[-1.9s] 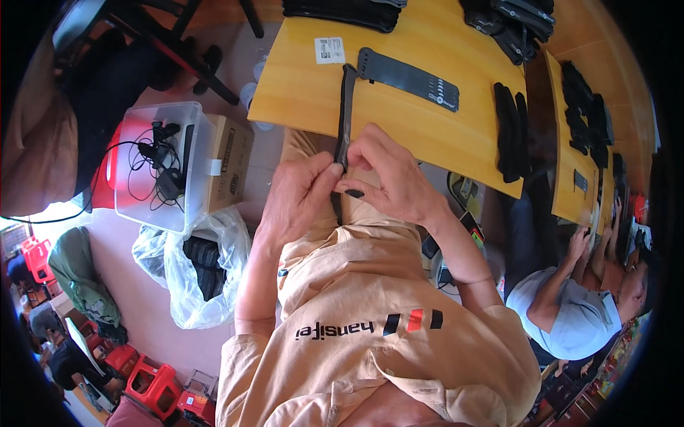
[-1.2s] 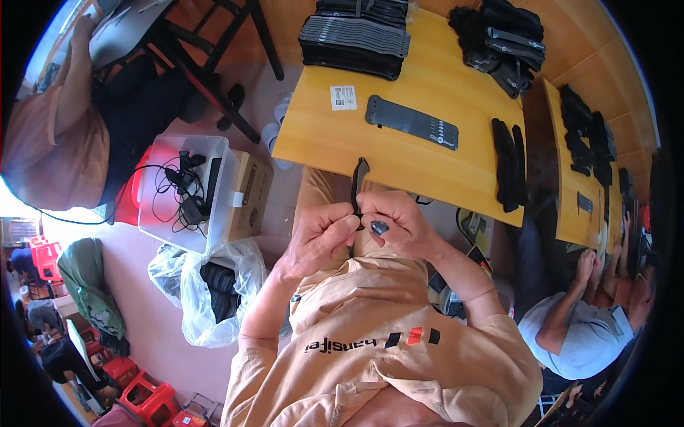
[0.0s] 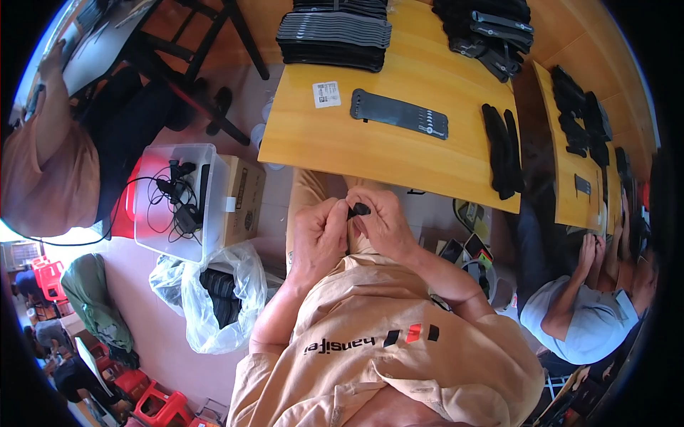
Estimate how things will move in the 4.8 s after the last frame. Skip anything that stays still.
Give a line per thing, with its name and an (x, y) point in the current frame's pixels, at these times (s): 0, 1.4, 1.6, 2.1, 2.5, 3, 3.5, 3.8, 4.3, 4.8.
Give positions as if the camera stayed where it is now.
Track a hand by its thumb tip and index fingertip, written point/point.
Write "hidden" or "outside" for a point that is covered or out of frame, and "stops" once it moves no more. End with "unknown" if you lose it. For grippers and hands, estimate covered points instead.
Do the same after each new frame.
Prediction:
bunch of dark grey hook-and-loop straps: (351, 212) (293, 130) (294, 122) stops
dark grey strap with white logo: hidden (407, 205) (405, 206) (397, 205) (394, 165) (390, 141) stops
left hand: (343, 201)/(343, 233) (300, 167)/(317, 182) (291, 173)/(308, 189) (389, 215)/(387, 209) (357, 154)/(355, 156) (350, 121)/(345, 123) stops
right hand: (348, 202)/(346, 212) (434, 202)/(431, 198) (439, 207)/(434, 201) (441, 196)/(436, 182) (450, 172)/(449, 168) (443, 151)/(444, 145) (444, 150)/(446, 143) stops

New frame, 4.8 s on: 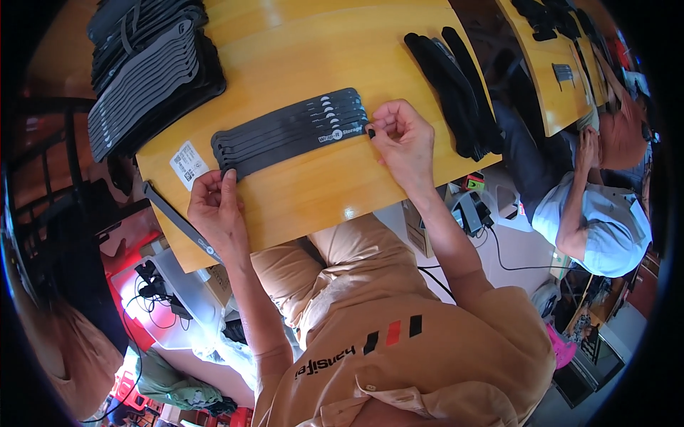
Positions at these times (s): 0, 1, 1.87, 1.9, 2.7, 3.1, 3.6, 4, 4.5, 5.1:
bunch of dark grey hook-and-loop straps: (178, 222) (178, 222) (178, 222) (178, 222) (178, 222) (178, 222) (178, 222) (178, 222) (179, 217) (229, 264)
left hand: (231, 171)/(226, 175) (231, 168)/(228, 173) (234, 167)/(228, 172) (233, 166)/(228, 172) (232, 162)/(205, 148) (323, 141)/(283, 95) (296, 139)/(237, 109) (262, 199)/(231, 172) (239, 286)/(247, 273) (256, 277)/(264, 262)
right hand: (372, 128)/(376, 119) (371, 128)/(377, 122) (374, 126)/(377, 119) (373, 126)/(377, 119) (391, 119)/(385, 104) (329, 126)/(324, 85) (305, 126)/(294, 84) (297, 135)/(285, 100) (238, 248)/(219, 242) (297, 281)/(285, 280)

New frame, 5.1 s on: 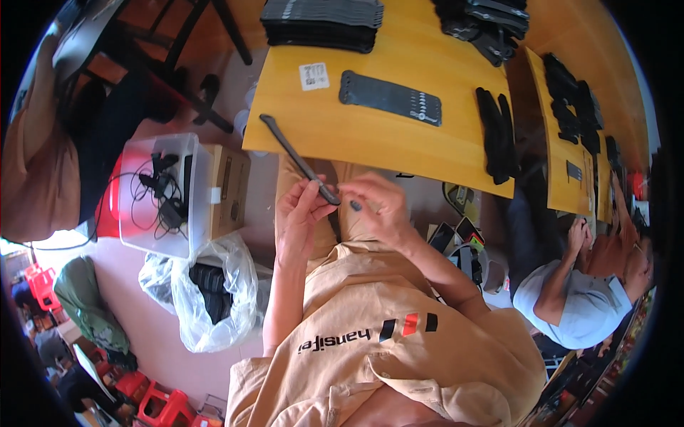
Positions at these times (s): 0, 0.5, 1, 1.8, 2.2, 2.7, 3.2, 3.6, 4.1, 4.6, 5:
bunch of dark grey hook-and-loop straps: (296, 159) (305, 157) (307, 143) (306, 154) (311, 143) (315, 143) (311, 142) (310, 141) (315, 140) (324, 137) (322, 139)
left hand: (311, 182)/(323, 177) (334, 188)/(330, 177) (342, 186)/(334, 178) (331, 185)/(329, 180) (339, 186)/(332, 186) (338, 188)/(337, 196) (331, 192)/(337, 196) (329, 194)/(335, 195) (330, 194)/(336, 196) (327, 196)/(331, 202) (326, 194)/(328, 203)
right hand: (350, 198)/(345, 187) (358, 202)/(353, 195) (357, 204)/(357, 197) (355, 198)/(353, 193) (355, 190)/(356, 188) (350, 190)/(351, 186) (344, 192)/(346, 189) (341, 194)/(347, 192) (341, 198)/(347, 192) (338, 201)/(343, 193) (341, 191)/(342, 185)

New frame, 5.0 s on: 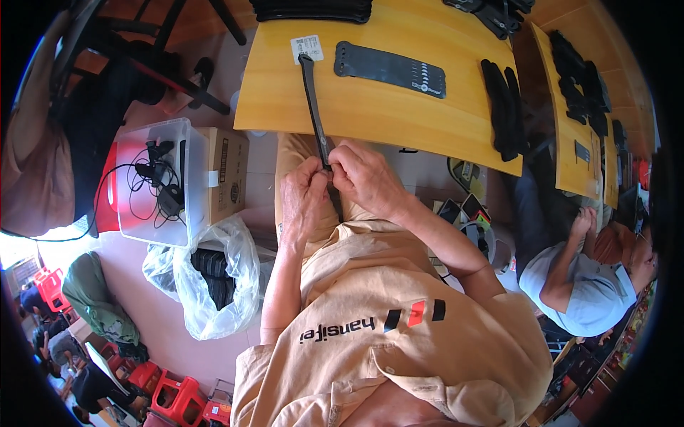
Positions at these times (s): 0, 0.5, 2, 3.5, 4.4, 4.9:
bunch of dark grey hook-and-loop straps: (315, 113) (314, 116) (326, 178) (220, 108) (268, 78) (268, 78)
dark grey strap with white logo: hidden hidden hidden (419, 196) (407, 172) (383, 117)
left hand: (322, 171)/(326, 181) (326, 166)/(320, 180) (321, 181)/(322, 205) (206, 164)/(225, 179) (402, 175)/(396, 155) (336, 107)/(337, 108)
right hand: (338, 168)/(339, 162) (340, 163)/(338, 161) (333, 174)/(336, 188) (428, 187)/(438, 187) (428, 180)/(419, 159) (439, 133)/(439, 126)

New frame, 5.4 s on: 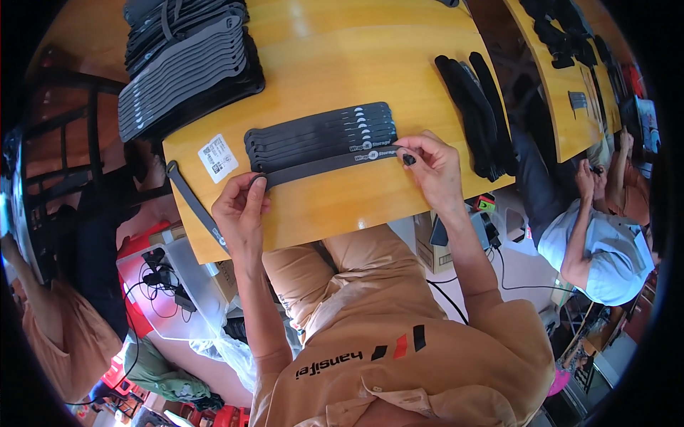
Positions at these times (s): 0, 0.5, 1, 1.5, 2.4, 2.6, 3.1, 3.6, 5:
left hand: (261, 177)/(259, 175) (263, 177)/(258, 178) (262, 175)/(255, 176) (260, 175)/(255, 176) (259, 173)/(253, 173) (261, 173)/(254, 176) (263, 173)/(255, 175) (268, 170)/(242, 153) (234, 259)/(243, 246)
right hand: (399, 153)/(397, 146) (398, 150)/(401, 143) (399, 152)/(401, 142) (399, 150)/(402, 139) (399, 150)/(402, 140) (399, 151)/(402, 142) (399, 149)/(402, 141) (415, 141)/(412, 127) (252, 247)/(241, 241)

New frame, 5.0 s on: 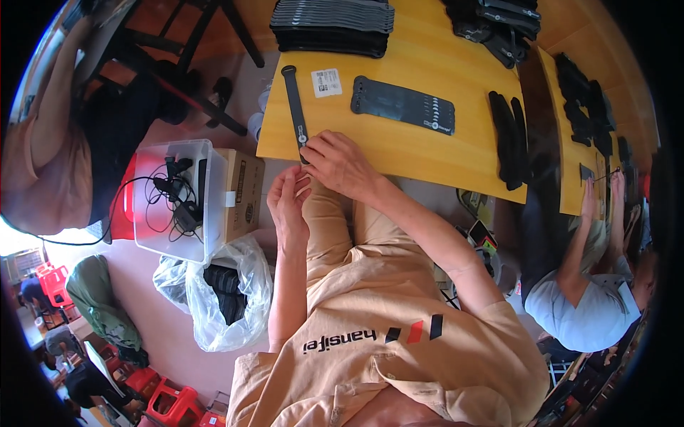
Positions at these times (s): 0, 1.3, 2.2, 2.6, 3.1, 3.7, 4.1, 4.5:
bunch of dark grey hook-and-loop straps: (297, 115) (338, 144) (359, 155) (356, 148) (361, 145) (349, 142) (345, 151) (346, 163)
left hand: (288, 171)/(298, 167) (373, 197)/(368, 179) (365, 207)/(356, 198) (353, 206)/(351, 196) (351, 202)/(352, 195) (347, 194)/(344, 197) (347, 206)/(338, 213) (339, 208)/(334, 221)
right hand: (312, 167)/(308, 154) (392, 209)/(387, 201) (379, 203)/(377, 198) (368, 203)/(367, 198) (364, 205)/(367, 201) (363, 200)/(363, 195) (357, 204)/(357, 201) (354, 209)/(350, 205)

